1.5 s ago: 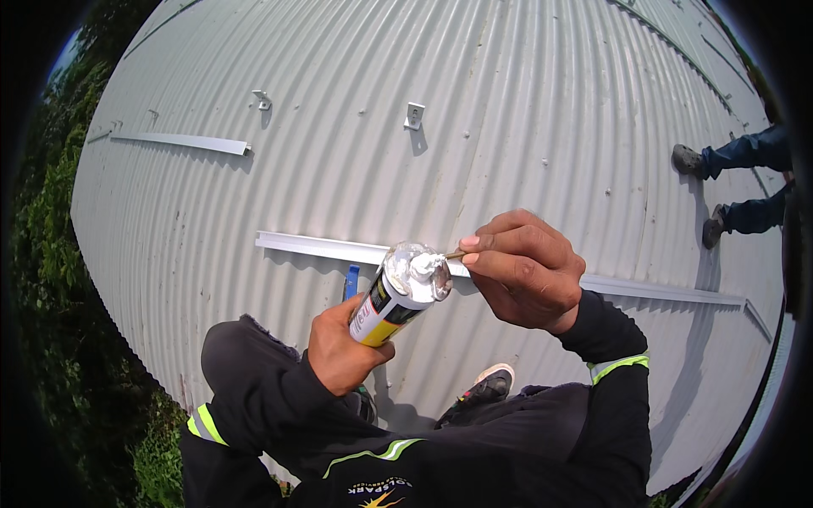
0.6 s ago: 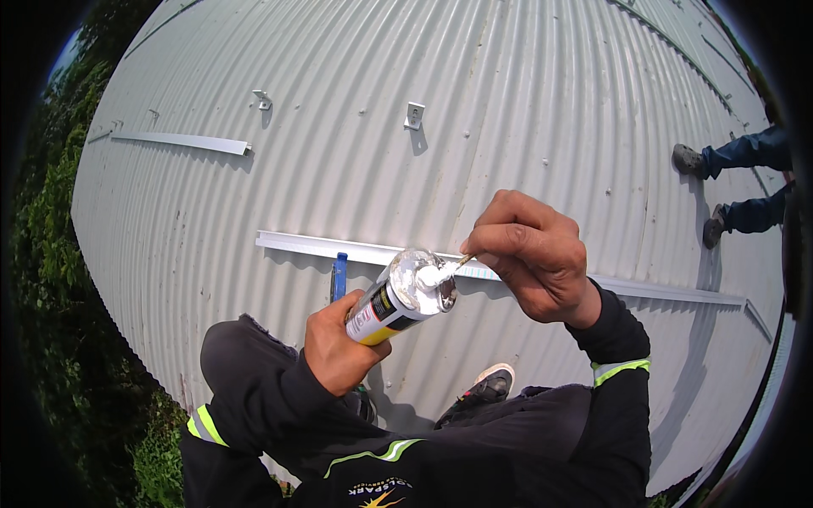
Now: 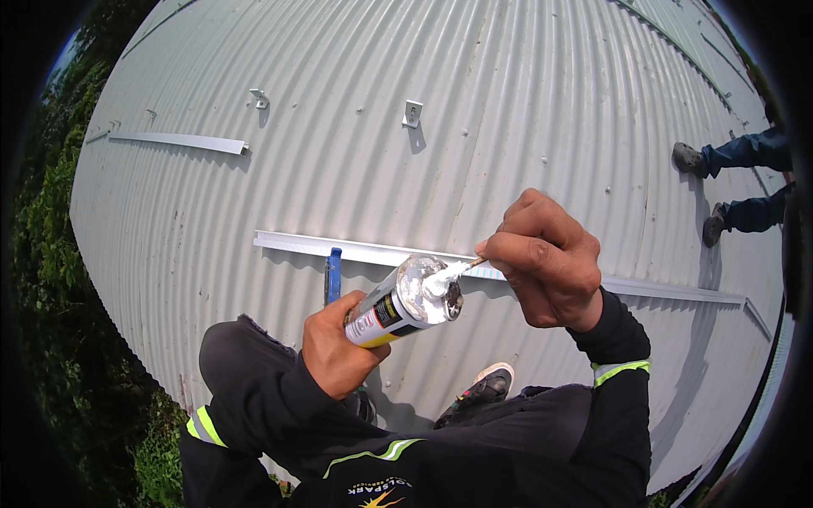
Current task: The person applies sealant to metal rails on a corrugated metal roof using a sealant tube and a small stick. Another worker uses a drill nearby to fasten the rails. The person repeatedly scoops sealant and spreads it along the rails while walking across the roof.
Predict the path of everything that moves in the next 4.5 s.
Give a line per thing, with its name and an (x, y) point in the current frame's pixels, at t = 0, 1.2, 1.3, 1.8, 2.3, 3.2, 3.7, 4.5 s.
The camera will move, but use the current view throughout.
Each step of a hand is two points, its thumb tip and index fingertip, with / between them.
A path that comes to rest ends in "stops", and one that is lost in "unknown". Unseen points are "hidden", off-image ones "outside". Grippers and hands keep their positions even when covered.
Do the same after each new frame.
sealant tube in blue caulking gun: (391, 309) (393, 319) (393, 321) (387, 327) (385, 318) (382, 315) (380, 312) (371, 315)
small thin stick: (474, 264) (482, 282) (483, 285) (484, 292) (480, 276) (466, 272) (471, 258) (484, 266)
right hand: (498, 257)/(484, 248) (507, 285)/(504, 270) (510, 284)/(508, 272) (497, 278)/(507, 287) (492, 255)/(488, 280) (479, 269)/(466, 266) (482, 255)/(470, 246) (497, 267)/(488, 254)

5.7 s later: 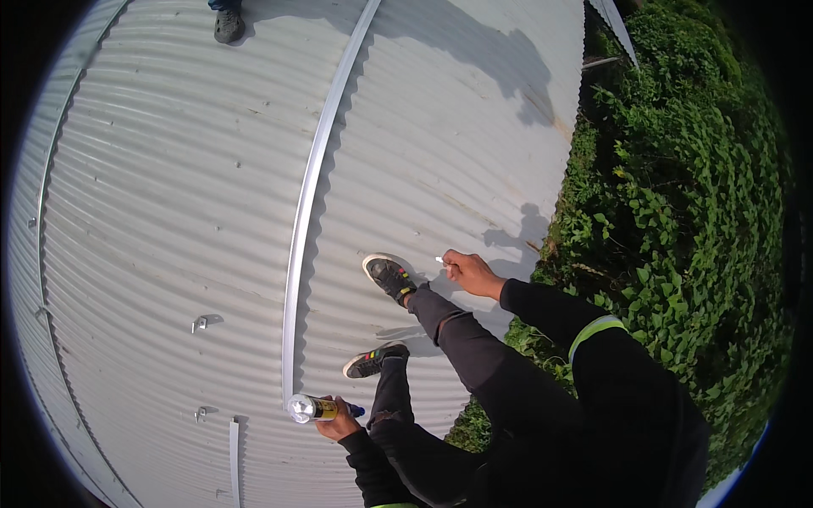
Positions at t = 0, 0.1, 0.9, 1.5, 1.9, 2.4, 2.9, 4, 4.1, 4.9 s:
sealant tube in blue caulking gun: (320, 409) (304, 412) (226, 388) (288, 372) (376, 306) (484, 199) (519, 181) (661, 14) (672, 13) (626, 67)
small thin stick: (443, 262) (500, 264) (562, 266) (566, 245) (588, 165) (603, 150) (598, 136) hidden hidden hidden
left hand: (338, 398)/(324, 398) (330, 409)/(316, 405) (273, 401)/(251, 395) (328, 401)/(300, 390) (396, 344)/(361, 327) (487, 219)/(461, 200) (522, 200)/(498, 179) (679, 35)/(650, 5) (688, 31)/(662, 4) outside/(557, 2)
right hand: (452, 265)/(446, 264) (502, 272)/(501, 272) (557, 276)/(554, 279) (560, 257)/(558, 261) (589, 181)/(585, 181) (604, 165)/(602, 165) (602, 150)/(600, 150) unknown

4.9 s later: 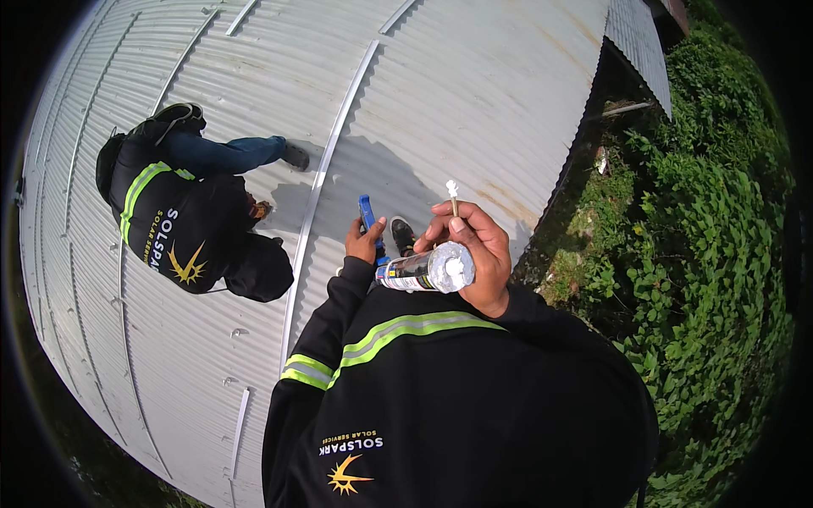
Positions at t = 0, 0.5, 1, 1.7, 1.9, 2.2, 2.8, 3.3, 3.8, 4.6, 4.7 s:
sealant tube in blue caulking gun: (418, 272) (409, 278) (404, 271) (403, 269) (404, 270) (402, 270) (404, 272) (403, 263) (399, 256) (413, 209) (400, 217)
small thin stick: (455, 204) (485, 253) (481, 261) (481, 260) (477, 265) (478, 262) (480, 265) (483, 263) (503, 210) hidden hidden
left hand: (382, 219)/(373, 220) (381, 216)/(373, 218) (377, 213)/(371, 220) (377, 211)/(371, 217) (376, 210)/(370, 215) (374, 210)/(367, 214) (373, 213)/(367, 215) (375, 207)/(370, 212) (377, 204)/(369, 205) (415, 248)/(391, 217) (400, 249)/(381, 225)
right hand: (458, 219)/(438, 218) (506, 253)/(494, 250) (500, 259)/(489, 260) (495, 253)/(488, 258) (493, 257)/(485, 262) (496, 249)/(483, 263) (498, 252)/(490, 267) (501, 257)/(494, 269) (516, 207)/(498, 227) (421, 185)/(409, 190) (403, 195)/(392, 197)

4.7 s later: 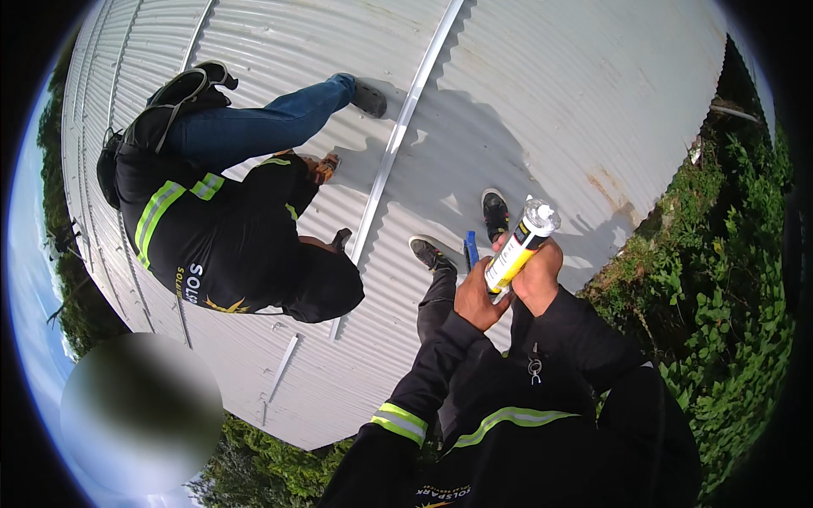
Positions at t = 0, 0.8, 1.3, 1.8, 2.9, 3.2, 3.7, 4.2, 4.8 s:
sealant tube in blue caulking gun: (517, 251) (412, 274) (405, 259) (418, 244) (431, 241) stops
left hand: (508, 294)/(491, 258) (414, 282)/(404, 272) (403, 265)/(393, 256) (413, 260)/(405, 250) (419, 262)/(412, 250) stops
right hand: (530, 227)/(514, 227) (381, 171)/(382, 173) (377, 162)/(377, 163) stops

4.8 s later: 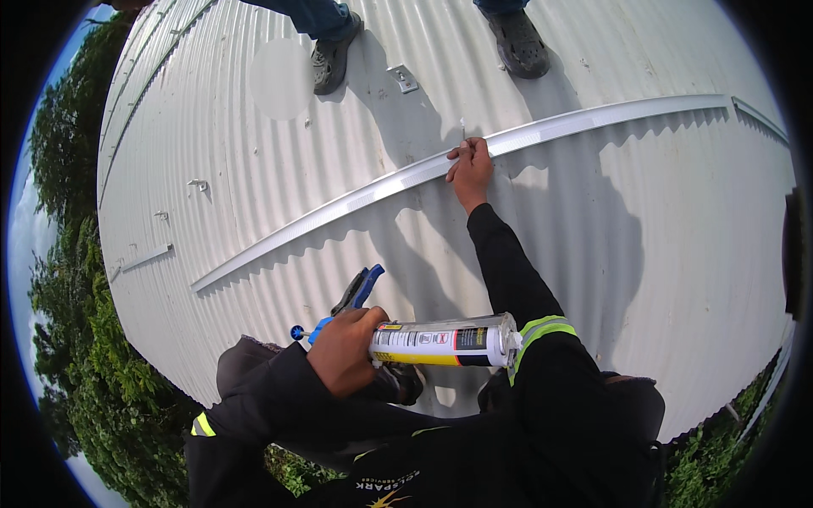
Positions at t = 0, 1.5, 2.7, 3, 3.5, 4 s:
sealant tube in blue caulking gun: (437, 343) (518, 290) (487, 328) (426, 331) (345, 335) (315, 335)
small thin stick: (464, 136) hidden (441, 139) (428, 141) (424, 126) (421, 125)
left hand: (377, 354)/(384, 328) (475, 361)/(470, 302) (439, 389)/(430, 332) (408, 388)/(398, 339) (382, 393)/(381, 366) (376, 391)/(372, 363)
right hand: (464, 142)/(461, 146) (541, 203)/(539, 202) (441, 146)/(441, 149) (430, 146)/(435, 148) (428, 133)/(431, 134) (425, 134)/(429, 133)

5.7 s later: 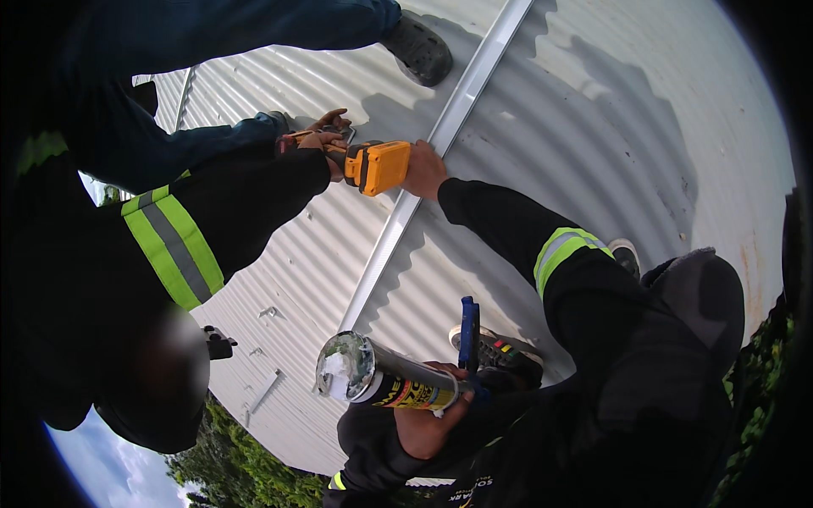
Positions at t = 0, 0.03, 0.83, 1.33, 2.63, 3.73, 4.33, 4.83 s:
sealant tube in blue caulking gun: (391, 381) (392, 380) (382, 386) (378, 406) (374, 409) (384, 401) (410, 374) (559, 339)
small thin stick: hidden hidden hidden hidden hidden (390, 198) (365, 237) (460, 236)
left hand: (470, 396)/(448, 374) (470, 396)/(448, 373) (467, 396)/(444, 373) (459, 403)/(438, 380) (454, 405)/(434, 382) (465, 402)/(445, 378) (475, 392)/(458, 371) (547, 395)/(521, 341)
right hand: (398, 170)/(397, 169) (398, 170)/(397, 168) (377, 139)/(379, 138) (361, 122)/(359, 115) (361, 110)/(364, 108) (391, 186)/(410, 200) (367, 221)/(397, 238) (460, 226)/(486, 232)

